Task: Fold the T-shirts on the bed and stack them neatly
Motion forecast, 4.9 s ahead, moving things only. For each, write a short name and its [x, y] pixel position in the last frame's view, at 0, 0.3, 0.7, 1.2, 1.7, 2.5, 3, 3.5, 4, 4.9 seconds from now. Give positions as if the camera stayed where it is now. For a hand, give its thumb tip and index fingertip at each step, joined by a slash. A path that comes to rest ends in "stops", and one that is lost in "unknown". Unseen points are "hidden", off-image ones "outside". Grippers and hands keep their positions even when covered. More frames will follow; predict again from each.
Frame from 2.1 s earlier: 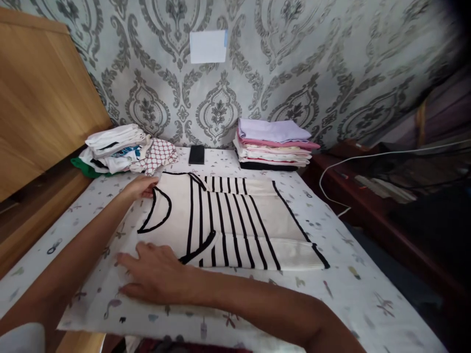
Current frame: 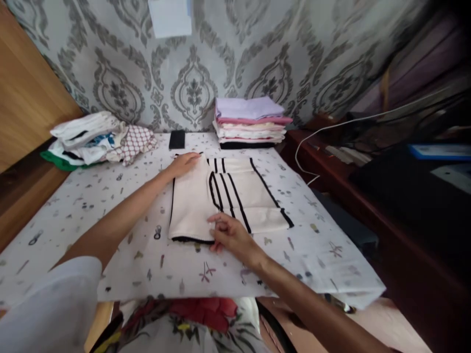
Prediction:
cream T-shirt with black stripes: [224, 198] [224, 203] [225, 196] [223, 199] [226, 196] [253, 202] [252, 198] [248, 202] [253, 200] [252, 207]
left hand: [197, 163]/[200, 162] [198, 171]/[201, 164] [212, 235]/[215, 209] [175, 168]/[172, 167] [183, 157]/[180, 154] [261, 145]/[257, 148] [259, 172]/[261, 166] [249, 159]/[249, 156] [249, 156]/[249, 151] [257, 229]/[258, 214]
right hand: [207, 233]/[208, 224] [207, 237]/[207, 228] [208, 207]/[203, 204] [181, 207]/[177, 200] [179, 240]/[172, 234] [287, 230]/[277, 228] [253, 223]/[248, 207] [283, 220]/[287, 228] [296, 219]/[296, 221] [231, 158]/[230, 156]

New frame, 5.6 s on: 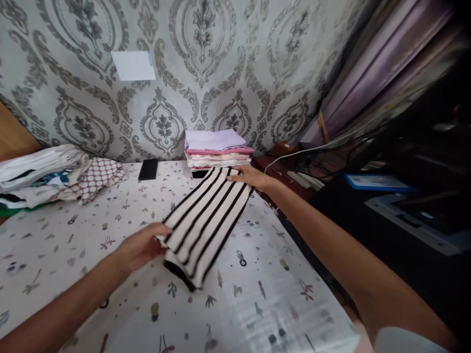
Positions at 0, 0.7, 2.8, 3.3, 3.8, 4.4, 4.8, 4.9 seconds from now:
cream T-shirt with black stripes: [206, 222] [207, 215] [215, 140] stops
plain white T-shirt: [75, 162] [75, 162] hidden [37, 160] outside [54, 286] [83, 268] [104, 235]
left hand: [176, 231]/[180, 230] [175, 213]/[172, 200] unknown
right hand: [225, 181]/[225, 179] [242, 192]/[240, 189] [167, 212]/[166, 225] [162, 239]/[162, 249] [151, 227]/[153, 231] [111, 227]/[129, 201] [111, 207]/[134, 204] [130, 185]/[149, 181]

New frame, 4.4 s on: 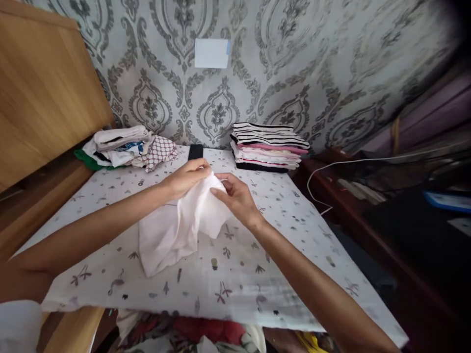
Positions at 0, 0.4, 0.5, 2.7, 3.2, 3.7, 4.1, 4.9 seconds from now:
plain white T-shirt: [183, 221] [195, 216] [212, 195] [208, 229] [209, 229] [210, 213] [213, 221] [208, 214]
left hand: [216, 171]/[208, 174] [198, 209]/[198, 196] [176, 207]/[182, 202] [130, 234]/[135, 229] [155, 194]/[159, 196] [160, 156]/[162, 154] [205, 195]/[205, 185] [207, 258]/[213, 236]
right hand: [209, 190]/[212, 175] [216, 174]/[223, 177] [246, 158]/[254, 158] [294, 284]/[312, 300] [264, 219]/[259, 223] [255, 160]/[255, 155] [221, 192]/[220, 182] [267, 239]/[272, 223]

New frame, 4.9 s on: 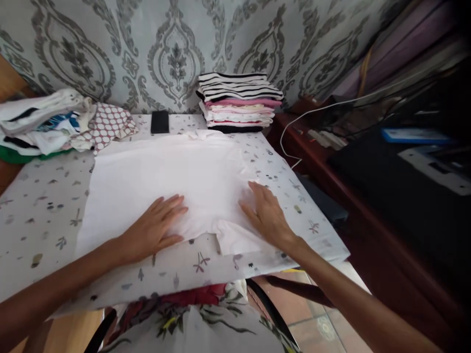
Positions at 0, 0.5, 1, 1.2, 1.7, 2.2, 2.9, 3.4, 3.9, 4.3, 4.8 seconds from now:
plain white T-shirt: [175, 191] [172, 194] [176, 197] [174, 196] [177, 195] [176, 200] [181, 198] [179, 196] [170, 198] [177, 199] [171, 204]
left hand: [181, 236]/[187, 212] [148, 247]/[168, 244] [168, 252]/[170, 257] [206, 205]/[215, 195] [232, 277]/[231, 271] [219, 275]/[221, 287] [179, 239]/[179, 208] [79, 269]/[73, 267] [57, 272]/[62, 280] [128, 205]/[130, 188] [136, 151]/[137, 145]
right hand: [241, 204]/[245, 186] [265, 241]/[274, 253] [272, 264]/[281, 276] [273, 265]/[281, 278] [277, 260]/[283, 271] [261, 269]/[275, 288] [211, 221]/[207, 201] [162, 259]/[152, 243] [147, 273]/[136, 259] [141, 278]/[127, 263] [179, 166]/[175, 161]

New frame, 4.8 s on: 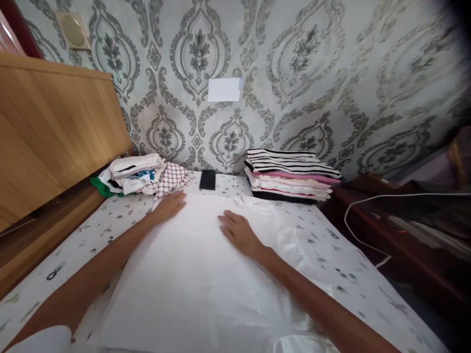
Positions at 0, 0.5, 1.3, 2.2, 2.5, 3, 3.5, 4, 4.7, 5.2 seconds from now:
plain white T-shirt: [206, 270] [212, 268] [210, 260] [214, 262] [215, 263] [223, 262] [225, 265] [222, 271] [220, 269] [216, 263]
pile of unfolded clothes: [140, 176] [140, 176] [139, 166] stops
left hand: [186, 203]/[187, 196] [175, 192]/[179, 191] [160, 183]/[169, 182] [201, 214]/[205, 204] [203, 198]/[206, 191] [243, 182]/[241, 182] [257, 224]/[258, 211] [221, 222]/[221, 210] [198, 234]/[196, 216] [166, 236]/[157, 216]
right hand: [223, 227]/[219, 220] [245, 211]/[239, 204] [245, 211]/[239, 205] [246, 211]/[239, 204] [245, 211]/[238, 204] [254, 218]/[248, 210] [257, 210]/[255, 201] [243, 220]/[240, 210] [242, 229]/[243, 216] [251, 239]/[252, 226]

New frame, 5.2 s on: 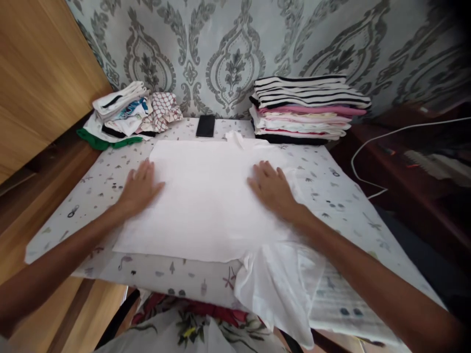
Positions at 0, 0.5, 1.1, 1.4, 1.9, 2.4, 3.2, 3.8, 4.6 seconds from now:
plain white T-shirt: [213, 201] [219, 204] [211, 207] [208, 205] [210, 203] [209, 206] [206, 211] [212, 213] [207, 216]
left hand: [164, 182]/[154, 165] [158, 225]/[157, 198] [172, 161]/[170, 150] [173, 143]/[174, 140] [168, 137]/[166, 139] [162, 145]/[161, 150] [163, 158]/[163, 163] [156, 158]/[159, 161] [163, 149]/[162, 149]
right hand: [248, 179]/[251, 168] [242, 263]/[229, 234] [261, 159]/[253, 149] [251, 145]/[244, 143] [261, 115]/[264, 115] [282, 133]/[286, 141] [291, 182]/[276, 170] [283, 157]/[284, 158] [282, 155]/[281, 157]

